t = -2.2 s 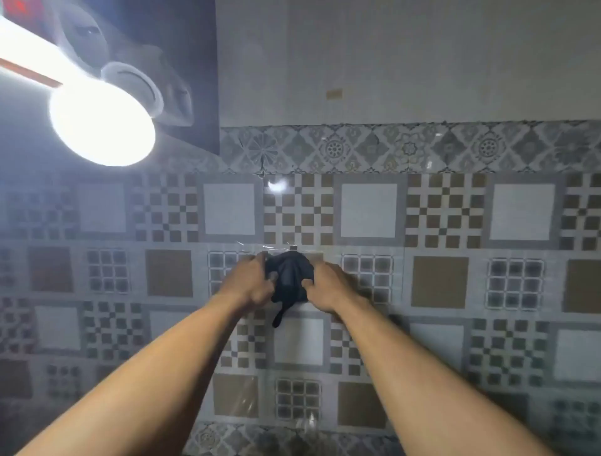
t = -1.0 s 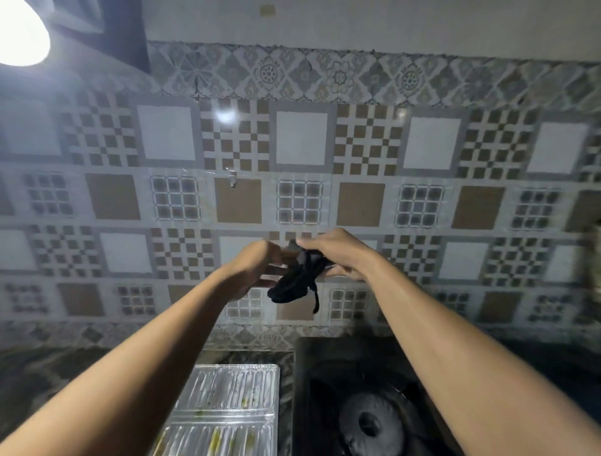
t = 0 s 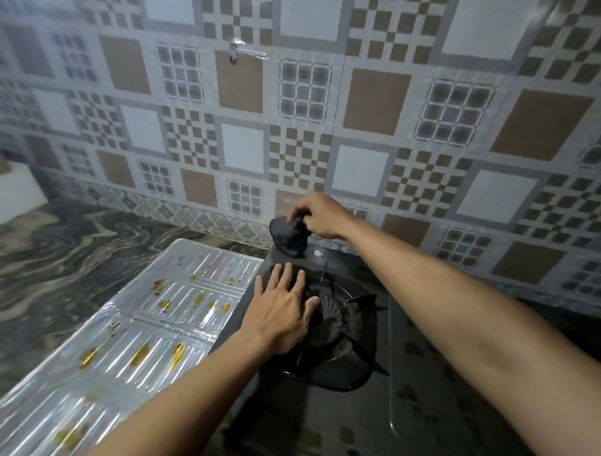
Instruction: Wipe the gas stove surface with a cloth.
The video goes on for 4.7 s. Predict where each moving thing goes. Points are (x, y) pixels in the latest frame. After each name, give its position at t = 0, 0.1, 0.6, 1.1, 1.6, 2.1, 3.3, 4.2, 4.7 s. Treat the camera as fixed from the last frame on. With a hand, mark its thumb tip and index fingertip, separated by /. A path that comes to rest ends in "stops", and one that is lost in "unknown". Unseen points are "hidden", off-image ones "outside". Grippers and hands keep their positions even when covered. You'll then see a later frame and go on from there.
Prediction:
dark gray cloth: (289, 235) (287, 241) (290, 251) (303, 254) (340, 266) (371, 276) (481, 324) (472, 351) (393, 368)
left hand: (315, 296)/(301, 267) (314, 293)/(298, 265) (313, 291)/(294, 261) (313, 294)/(297, 262) (331, 288)/(316, 260) (360, 305)/(345, 272) (366, 324)/(365, 288) (370, 333)/(366, 297) (365, 337)/(365, 304)
right hand: (312, 220)/(291, 223) (315, 235)/(294, 240) (284, 244)/(271, 233) (302, 252)/(290, 239) (342, 260)/(328, 249) (372, 272)/(360, 257) (470, 332)/(478, 312) (469, 359)/(474, 330) (389, 379)/(394, 349)

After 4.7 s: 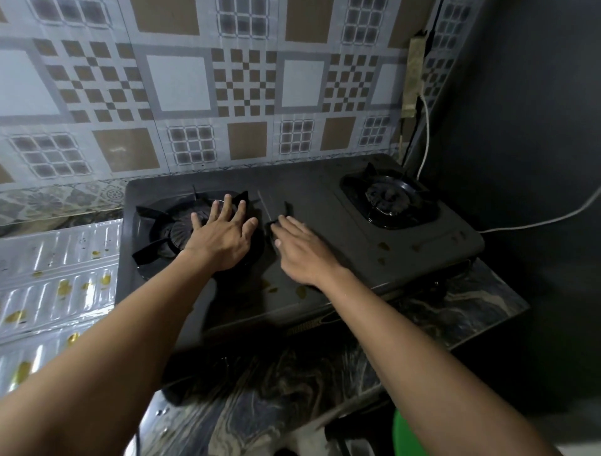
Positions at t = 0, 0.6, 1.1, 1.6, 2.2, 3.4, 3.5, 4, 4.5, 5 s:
dark gray cloth: (280, 232) (345, 229) (281, 284) (370, 247) (429, 238) (446, 199) (437, 194) (402, 165) (358, 157) (335, 155)
left hand: (252, 220)/(242, 200) (254, 221)/(245, 201) (253, 221)/(244, 202) (312, 227)/(296, 202) (359, 232)/(342, 209) (360, 228)/(333, 203) (359, 228)/(332, 205) (355, 211)/(320, 192) (337, 209)/(308, 189) (322, 209)/(305, 187)
right hand: (280, 239)/(276, 220) (346, 235)/(347, 217) (286, 298)/(277, 276) (372, 255)/(371, 238) (431, 243)/(430, 232) (443, 200)/(432, 191) (436, 194)/(425, 186) (404, 165)/(394, 159) (369, 158)/(354, 151) (346, 163)/(338, 164)

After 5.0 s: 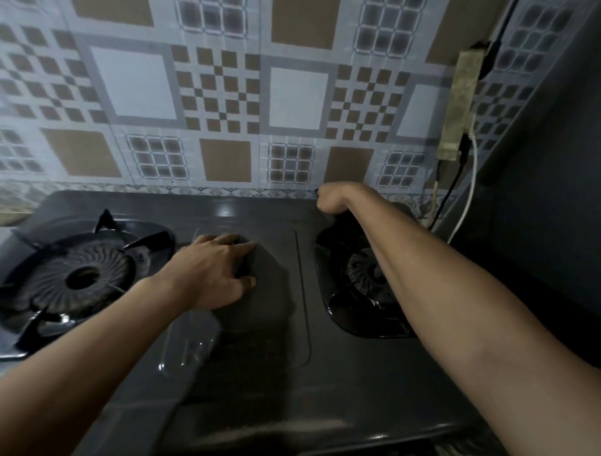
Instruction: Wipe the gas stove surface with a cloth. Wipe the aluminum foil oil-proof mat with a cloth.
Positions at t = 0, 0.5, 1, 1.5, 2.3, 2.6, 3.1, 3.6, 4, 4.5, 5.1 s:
dark gray cloth: (321, 196) (292, 207) (263, 250) (151, 358) (5, 399) outside outside outside outside outside outside
left hand: (256, 279)/(255, 237) (248, 281)/(240, 245) (210, 266)/(220, 258) (87, 296)/(105, 253) (34, 305)/(80, 254) (33, 307)/(80, 253) (32, 308)/(81, 255) outside outside outside outside
right hand: (332, 210)/(325, 209) (281, 225)/(281, 205) (274, 255)/(254, 239) (156, 376)/(145, 331) outside/(33, 373) outside outside outside outside outside outside

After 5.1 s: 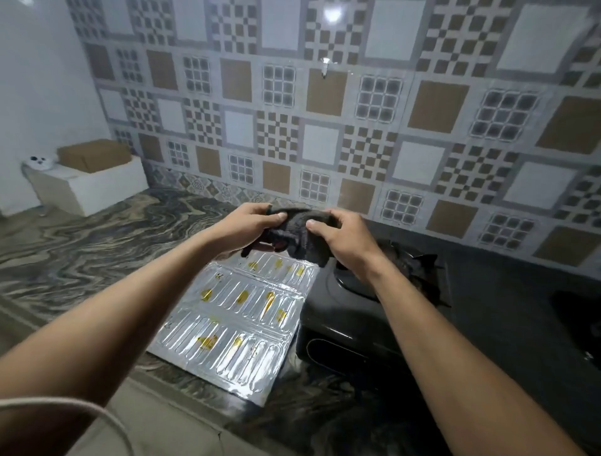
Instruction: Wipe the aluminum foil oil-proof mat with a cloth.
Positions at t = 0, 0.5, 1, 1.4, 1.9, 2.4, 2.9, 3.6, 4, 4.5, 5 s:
dark gray cloth: (297, 234) (259, 230) (261, 242) (255, 240) (255, 234) (262, 232) (286, 234) (310, 247) (304, 256) (278, 246) (242, 242)
left hand: (287, 217)/(291, 222) (250, 220)/(250, 217) (250, 249)/(250, 243) (237, 233)/(245, 230) (239, 240)/(254, 222) (232, 242)/(254, 222) (233, 242)/(256, 222) (234, 243)/(255, 223) (234, 242)/(254, 223) (221, 251)/(248, 229) (217, 252)/(247, 229)
right hand: (306, 223)/(308, 225) (270, 218)/(279, 213) (264, 230)/(268, 223) (257, 228)/(256, 225) (248, 239)/(257, 229) (254, 233)/(263, 224) (279, 234)/(291, 227) (305, 246)/(319, 241) (299, 256)/(312, 252) (269, 248)/(281, 241) (229, 248)/(240, 238)

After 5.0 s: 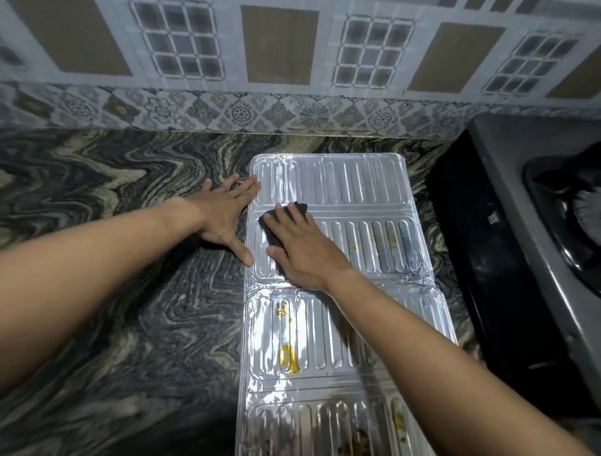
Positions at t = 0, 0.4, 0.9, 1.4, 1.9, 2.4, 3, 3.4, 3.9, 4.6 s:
dark gray cloth: (280, 222) (300, 231) (346, 227) (389, 223) (400, 258) (398, 270) (307, 286) (294, 292) (328, 307) (354, 301)
left hand: (255, 266)/(259, 182) (257, 267)/(260, 181) (275, 287)/(261, 205) (273, 296)/(260, 206) (273, 297)/(261, 207) (271, 298)/(262, 210) (259, 307)/(257, 217) (254, 311)/(257, 217) (254, 309)/(257, 218) (265, 408)/(268, 282)
right hand: (268, 245)/(268, 211) (293, 250)/(296, 215) (338, 240)/(347, 209) (386, 233)/(393, 203) (411, 252)/(398, 249) (389, 286)/(397, 253) (311, 317)/(294, 276) (288, 312)/(287, 276) (327, 325)/(325, 287) (353, 322)/(352, 284)

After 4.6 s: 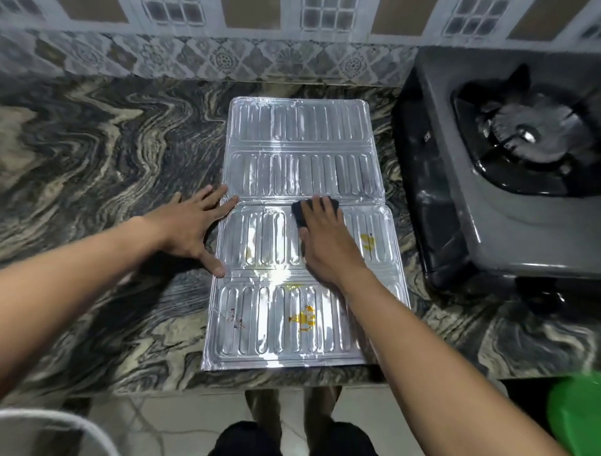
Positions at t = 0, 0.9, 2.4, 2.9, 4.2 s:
dark gray cloth: (309, 212) (340, 234) (324, 263) (353, 300) (243, 336)
left hand: (225, 277)/(237, 194) (214, 285)/(235, 201) (218, 304)/(238, 219) (219, 306)/(239, 218) (215, 296)/(229, 239)
right hand: (306, 227)/(309, 199) (333, 245)/(342, 233) (320, 277)/(326, 247) (341, 311)/(357, 284) (242, 359)/(237, 322)

